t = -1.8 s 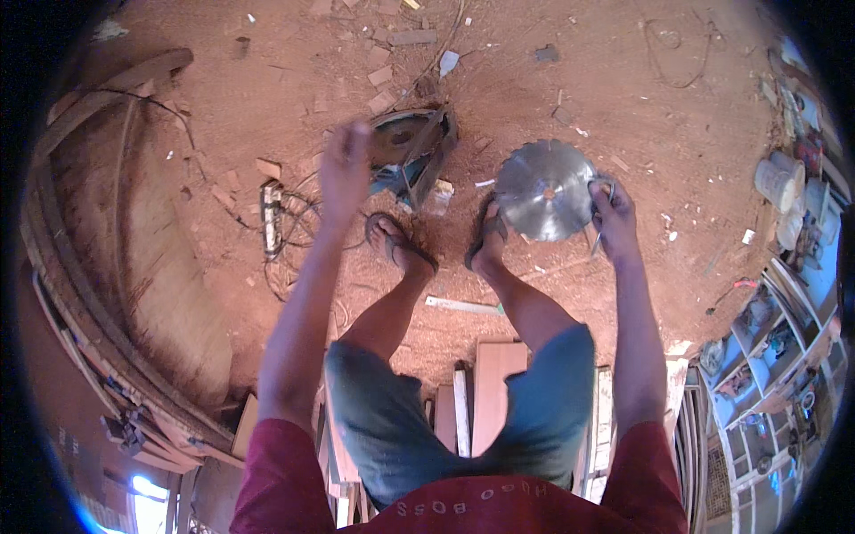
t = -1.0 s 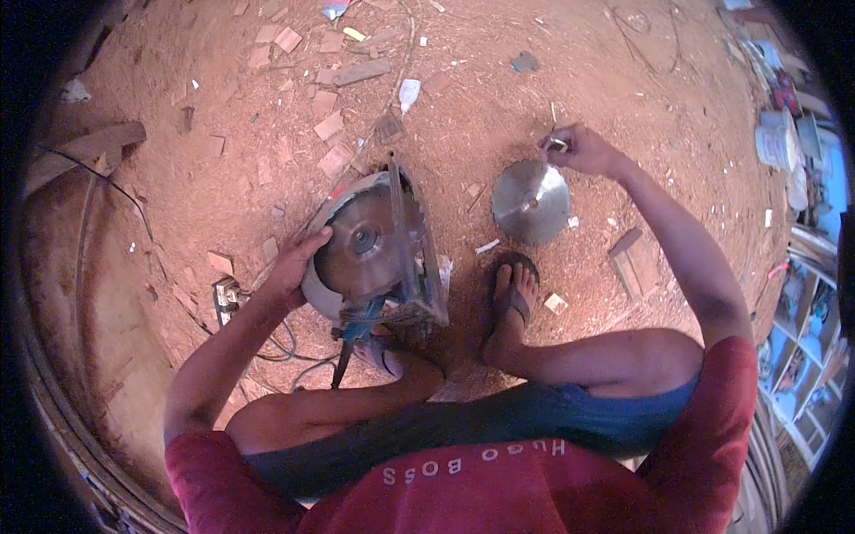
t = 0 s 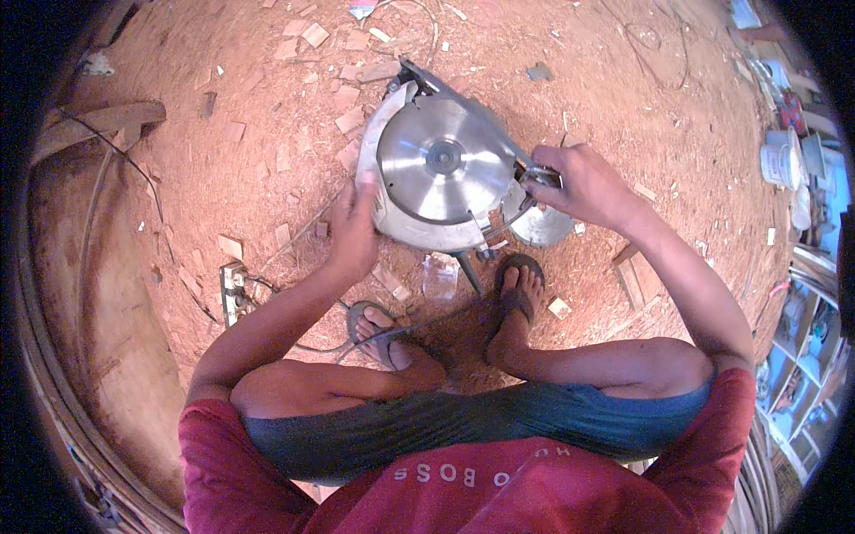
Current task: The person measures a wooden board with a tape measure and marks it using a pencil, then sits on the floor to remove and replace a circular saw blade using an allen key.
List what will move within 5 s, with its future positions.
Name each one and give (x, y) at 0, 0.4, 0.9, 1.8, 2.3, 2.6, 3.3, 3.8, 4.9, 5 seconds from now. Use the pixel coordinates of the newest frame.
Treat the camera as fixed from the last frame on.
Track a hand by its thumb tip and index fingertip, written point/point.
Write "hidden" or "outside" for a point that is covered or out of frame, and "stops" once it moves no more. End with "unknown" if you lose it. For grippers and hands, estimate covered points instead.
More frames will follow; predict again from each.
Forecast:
metal allen key: (542, 175) (545, 172) (513, 125) (390, 118) (374, 143) (373, 140) (373, 172) (377, 126) (372, 181) (375, 188)
left hand: (364, 176)/(380, 168) (388, 206)/(372, 167) (423, 205)/(412, 150) (430, 180)/(421, 131) (429, 174)/(420, 132) (430, 162)/(420, 117) (415, 181)/(419, 164) (422, 153)/(423, 122) (420, 165)/(418, 129) (422, 159)/(420, 118)
right hand: (534, 187)/(542, 174) (550, 186)/(547, 154) (564, 107)/(546, 79) (450, 152)/(448, 143) (436, 158)/(435, 149) (431, 155)/(435, 147) (436, 166)/(436, 157) (432, 151)/(436, 146) (438, 154)/(442, 157) (439, 158)/(442, 159)

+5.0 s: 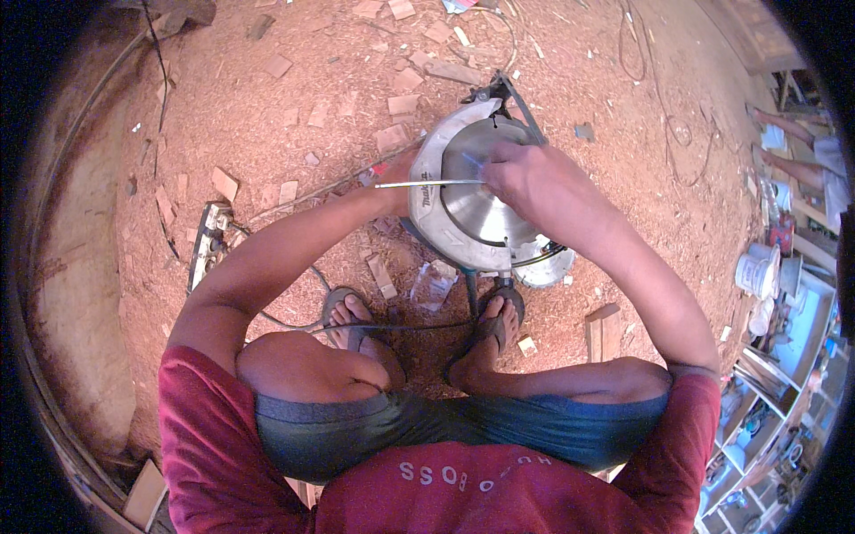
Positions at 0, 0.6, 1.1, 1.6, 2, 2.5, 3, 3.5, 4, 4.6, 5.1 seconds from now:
Makita circular saw: (481, 190) (490, 175) (492, 180) (491, 183) (494, 182) (485, 187) (505, 222) stops
shiny steel circular saw blade: (485, 187) (501, 176) (501, 178) (499, 178) (502, 176) (496, 177) (515, 219) stops
metal allen key: (430, 183) (421, 179) (443, 202) (469, 196) (487, 198) (535, 201) (510, 169) (557, 134) (504, 154) (509, 161) (544, 164)
left hand: (473, 171)/(481, 133) (465, 179)/(473, 140) (457, 168)/(464, 140) (464, 175)/(469, 130) (473, 193)/(486, 128) (436, 197)/(455, 156) (421, 123)/(431, 106) (495, 154)/(506, 127) (497, 190)/(500, 168) (500, 182)/(501, 157) (511, 184)/(523, 152)
right hand: (506, 181)/(504, 181) (446, 251)/(428, 189) (440, 253)/(409, 210) (437, 260)/(411, 228) (446, 280)/(444, 268) (527, 280)/(545, 257) (547, 173)/(533, 156) (562, 145)/(557, 125) (520, 172)/(512, 148) (509, 187)/(509, 158) (507, 183)/(503, 152)

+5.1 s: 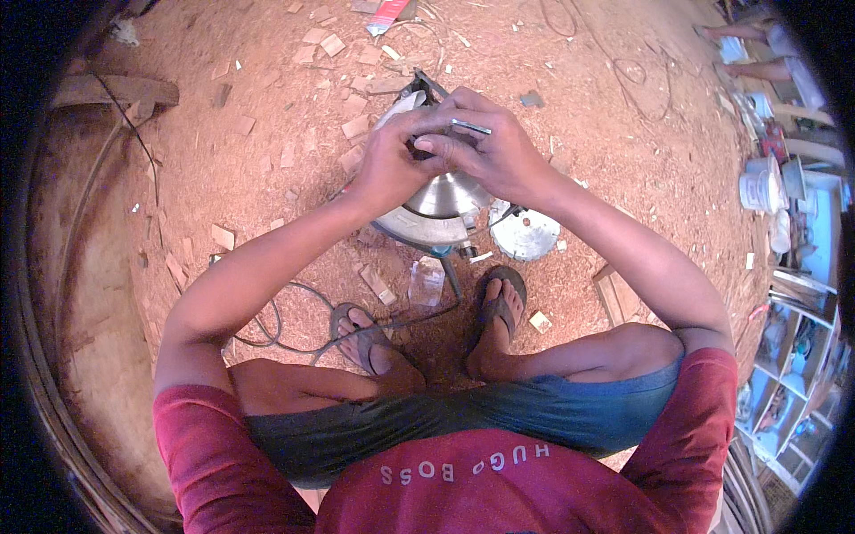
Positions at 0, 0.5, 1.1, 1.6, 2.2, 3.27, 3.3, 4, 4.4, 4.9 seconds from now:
metal allen key: (465, 128) (432, 119) (442, 124) (441, 111) (441, 107) (425, 134) (426, 137) (433, 157) (429, 159) (416, 139)
dark blade bolt with flange washer: (443, 163) (443, 163) hidden hidden hidden (444, 162) (444, 162) (352, 138) (358, 145) (371, 151)
left hand: (448, 158)/(450, 127) (441, 154)/(432, 137) (446, 155)/(437, 130) (447, 155)/(441, 135) (452, 152)/(447, 134) (447, 171)/(444, 140) (446, 174)/(445, 144) (344, 113)/(363, 123) (355, 115)/(377, 134) (371, 116)/(395, 138)
right hand: (431, 153)/(418, 129) (426, 148)/(423, 117) (434, 148)/(431, 126) (433, 147)/(428, 124) (438, 140)/(440, 117) (434, 144)/(432, 125) (434, 145)/(431, 126) (455, 176)/(441, 152) (461, 180)/(448, 153) (443, 171)/(427, 130)

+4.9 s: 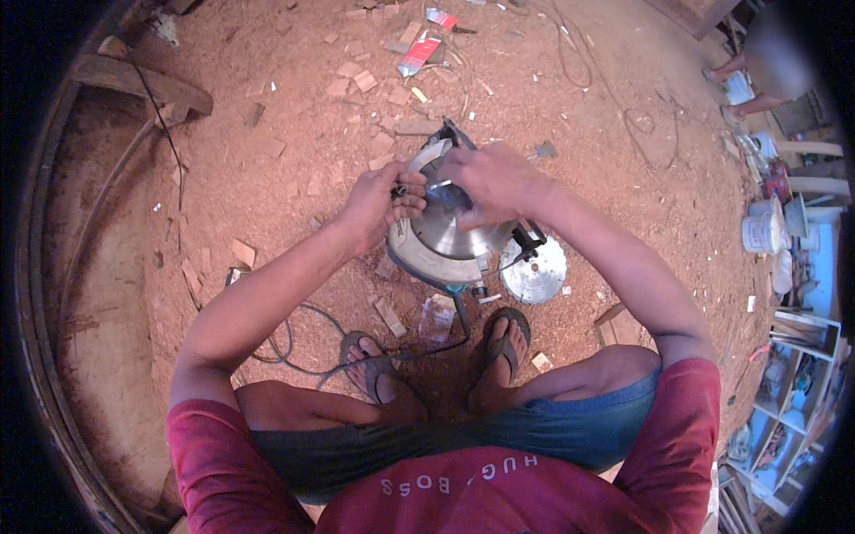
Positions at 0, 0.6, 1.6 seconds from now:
shiny steel circular saw blade: (457, 211) (463, 205) (499, 174)
metal allen key: (441, 184) (515, 161) (553, 216)
dark blade bolt with flange washer: (398, 191) (377, 187) hidden
left hand: (401, 158)/(421, 181) (382, 161)/(391, 177) (385, 161)/(388, 166)
right hand: (462, 216)/(451, 176) (505, 170)/(507, 185) (547, 160)/(543, 168)

